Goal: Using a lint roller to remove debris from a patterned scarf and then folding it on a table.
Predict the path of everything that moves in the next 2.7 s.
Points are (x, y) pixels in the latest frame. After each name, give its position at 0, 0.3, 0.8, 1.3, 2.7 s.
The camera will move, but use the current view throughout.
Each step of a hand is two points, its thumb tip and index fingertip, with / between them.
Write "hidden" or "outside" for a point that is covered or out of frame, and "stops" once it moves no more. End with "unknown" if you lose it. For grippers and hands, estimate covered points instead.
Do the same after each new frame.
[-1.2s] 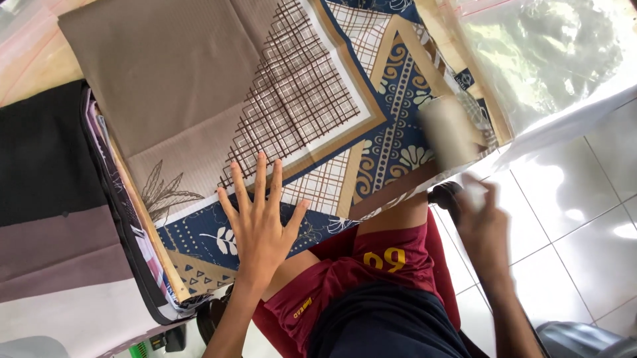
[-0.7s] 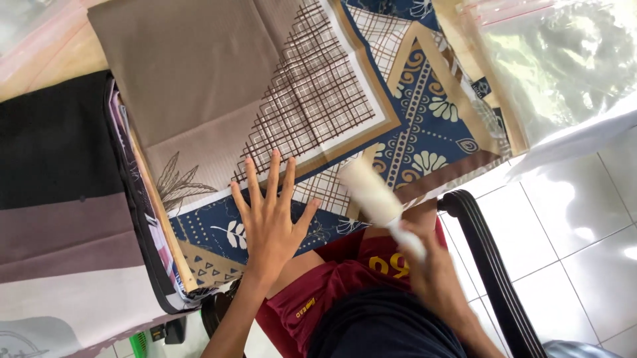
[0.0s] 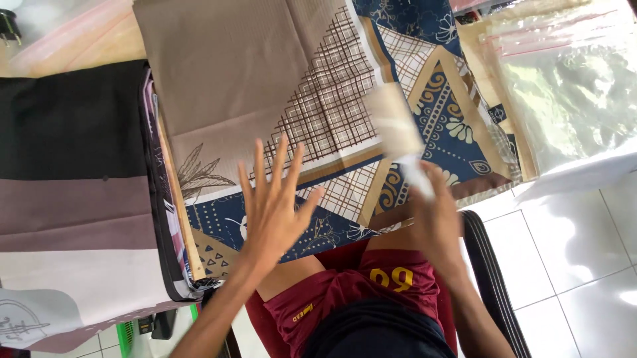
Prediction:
white lint roller: (400, 137) (341, 130) (423, 87) (403, 114) (448, 131)
left hand: (325, 186)/(303, 144) (313, 128)/(299, 88) stops
right hand: (415, 190)/(420, 163) (360, 174)/(360, 150) (427, 126)/(435, 115) (413, 148)/(421, 133) (448, 177)/(459, 165)

